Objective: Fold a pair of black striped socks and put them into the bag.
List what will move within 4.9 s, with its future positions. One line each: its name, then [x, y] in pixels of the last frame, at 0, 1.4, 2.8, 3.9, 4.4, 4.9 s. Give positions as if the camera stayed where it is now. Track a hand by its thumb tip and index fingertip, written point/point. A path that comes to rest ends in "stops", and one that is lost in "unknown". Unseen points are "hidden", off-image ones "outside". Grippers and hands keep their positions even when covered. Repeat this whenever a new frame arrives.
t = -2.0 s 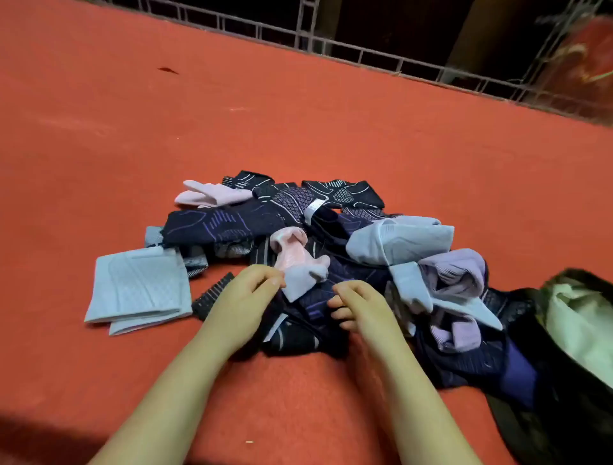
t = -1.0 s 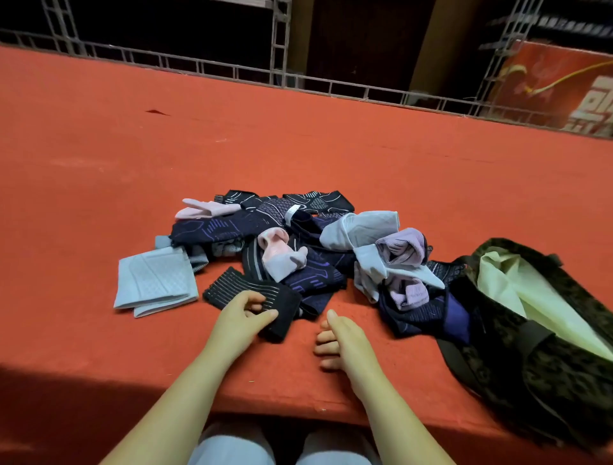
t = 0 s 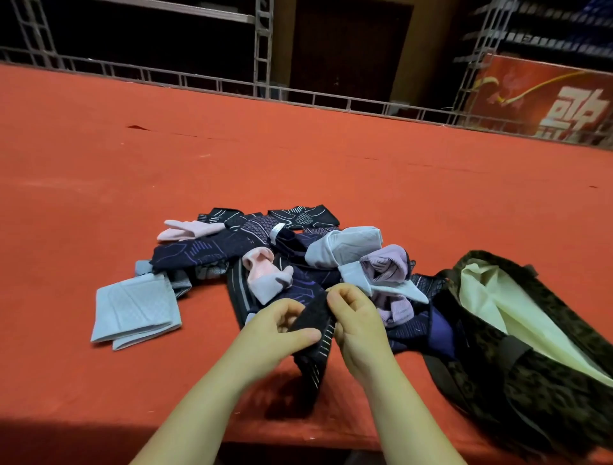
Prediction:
black striped sock: [314, 343] [339, 328] [386, 345] [501, 310] [495, 320] [495, 313]
left hand: [318, 339]/[314, 317] [330, 305]/[328, 321] [372, 342]/[372, 343] [477, 303]/[481, 307] [490, 294]/[470, 286] [492, 297]/[489, 296]
right hand: [322, 293]/[324, 301] [354, 307]/[360, 316] [396, 343]/[392, 333] [508, 296]/[505, 308] [505, 304]/[507, 310] [518, 303]/[528, 310]

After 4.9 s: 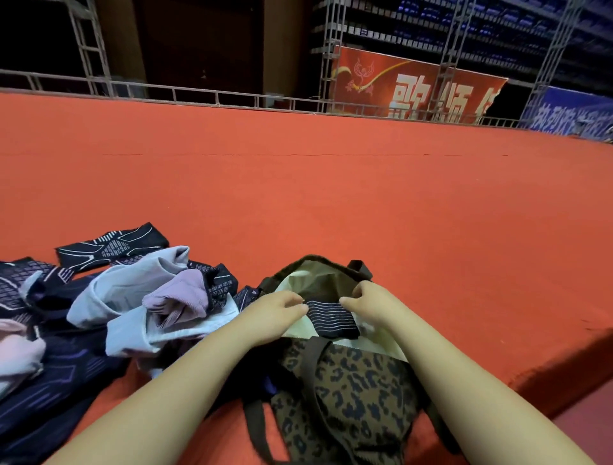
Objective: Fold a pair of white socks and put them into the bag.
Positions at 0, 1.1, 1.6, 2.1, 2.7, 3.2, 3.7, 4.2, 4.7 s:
white-grey patterned sock: [163, 331] [138, 331] [61, 333] outside outside [29, 370] [82, 331] [18, 380] [42, 359]
left hand: [306, 303]/[309, 300] outside/[19, 407] outside outside outside outside outside outside outside
right hand: [340, 297]/[354, 299] [99, 354]/[140, 331] [14, 360]/[25, 357] outside [0, 368]/[27, 377] [45, 337]/[78, 348] [83, 302]/[94, 329] outside [24, 338]/[48, 334]

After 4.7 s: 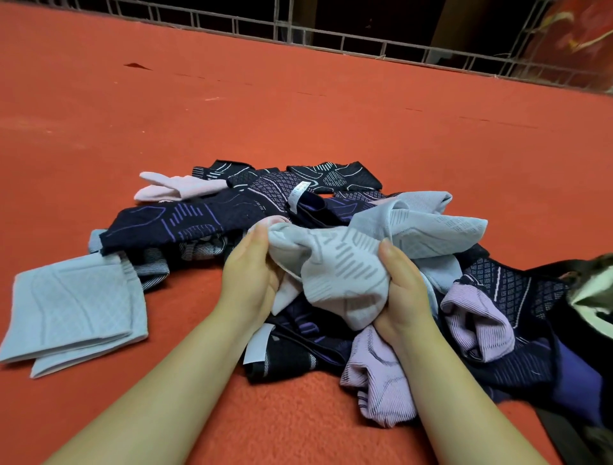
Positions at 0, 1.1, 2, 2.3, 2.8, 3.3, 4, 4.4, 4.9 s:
white-grey patterned sock: [335, 268] [331, 352] [326, 285] [347, 307] [379, 314] [353, 351] [332, 347] [324, 275] [294, 375]
left hand: [260, 216]/[285, 226] [317, 301]/[335, 277] [254, 234]/[263, 247] [289, 294]/[282, 278] [316, 311]/[301, 302] [256, 208]/[259, 221] [288, 245]/[312, 248] [272, 103]/[296, 131] [263, 313]/[284, 319]
right hand: [377, 246]/[352, 247] [370, 289]/[353, 298] [354, 227]/[343, 239] [425, 251]/[369, 241] [463, 269]/[426, 266] [409, 307]/[399, 337] [378, 250]/[341, 269] [405, 132]/[429, 155] [371, 255]/[365, 285]

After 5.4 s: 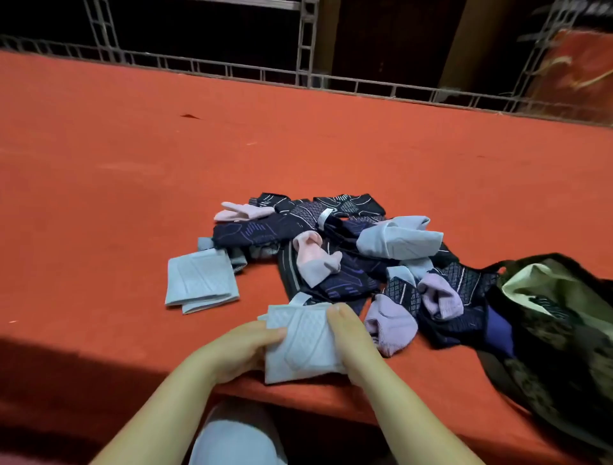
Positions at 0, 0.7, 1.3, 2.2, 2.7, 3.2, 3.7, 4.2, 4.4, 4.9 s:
white-grey patterned sock: [303, 342] [298, 348] [331, 293] [327, 357] [362, 334] [558, 306] [577, 301] [551, 297] [547, 295] [545, 293]
left hand: [296, 336]/[300, 329] [281, 327]/[260, 309] [315, 286]/[299, 277] [314, 340]/[302, 342] [352, 308]/[338, 309] [540, 284]/[531, 284] [576, 290]/[556, 281] [543, 273]/[541, 270] [534, 282]/[539, 274] [531, 281]/[523, 259]
right hand: [329, 306]/[323, 316] [315, 311]/[328, 304] [352, 291]/[354, 278] [347, 338]/[352, 336] [381, 323]/[390, 329] [586, 303]/[591, 305] [604, 293]/[586, 299] [568, 289]/[566, 298] [569, 284]/[573, 299] [573, 299]/[566, 303]

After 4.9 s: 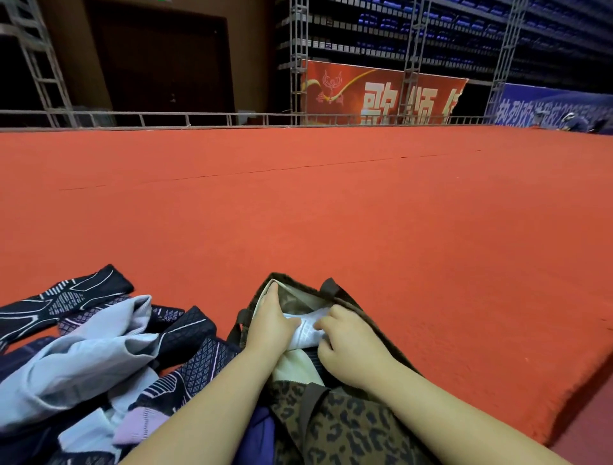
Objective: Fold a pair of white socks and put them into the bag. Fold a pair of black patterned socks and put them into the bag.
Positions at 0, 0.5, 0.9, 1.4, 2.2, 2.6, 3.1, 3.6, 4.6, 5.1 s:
white-grey patterned sock: [306, 330] [301, 337] [305, 351] stops
black patterned sock with lilac lining: [151, 410] [151, 410] [151, 410] [151, 410] outside outside outside outside outside outside
left hand: [294, 319]/[284, 291] [285, 299]/[271, 270] [253, 333]/[262, 325] outside outside outside outside outside outside outside
right hand: [325, 332]/[325, 335] [307, 339]/[305, 360] [299, 314]/[294, 341] outside outside outside outside outside outside outside

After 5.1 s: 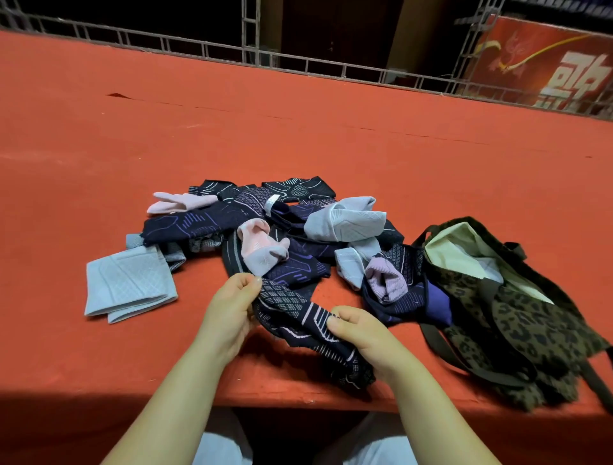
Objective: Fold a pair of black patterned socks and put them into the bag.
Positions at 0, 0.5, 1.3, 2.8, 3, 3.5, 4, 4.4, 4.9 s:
black patterned sock with lilac lining: [311, 328] [319, 327] [316, 348] [323, 342] [324, 328] [331, 328] [328, 342] [333, 356] [323, 351]
left hand: [260, 279]/[263, 288] [283, 290]/[283, 296] [255, 259]/[257, 275] [302, 306]/[285, 262] [312, 298]/[308, 252] [310, 354]/[316, 321] [318, 368]/[306, 348] [313, 347]/[297, 341] [321, 335]/[296, 335]
right hand: [320, 325]/[332, 334] [314, 327]/[309, 313] [342, 306]/[341, 326] [356, 302]/[360, 294] [353, 313]/[354, 291] [351, 369]/[357, 346] [347, 386]/[361, 374] [352, 355]/[373, 350] [342, 323]/[350, 311]

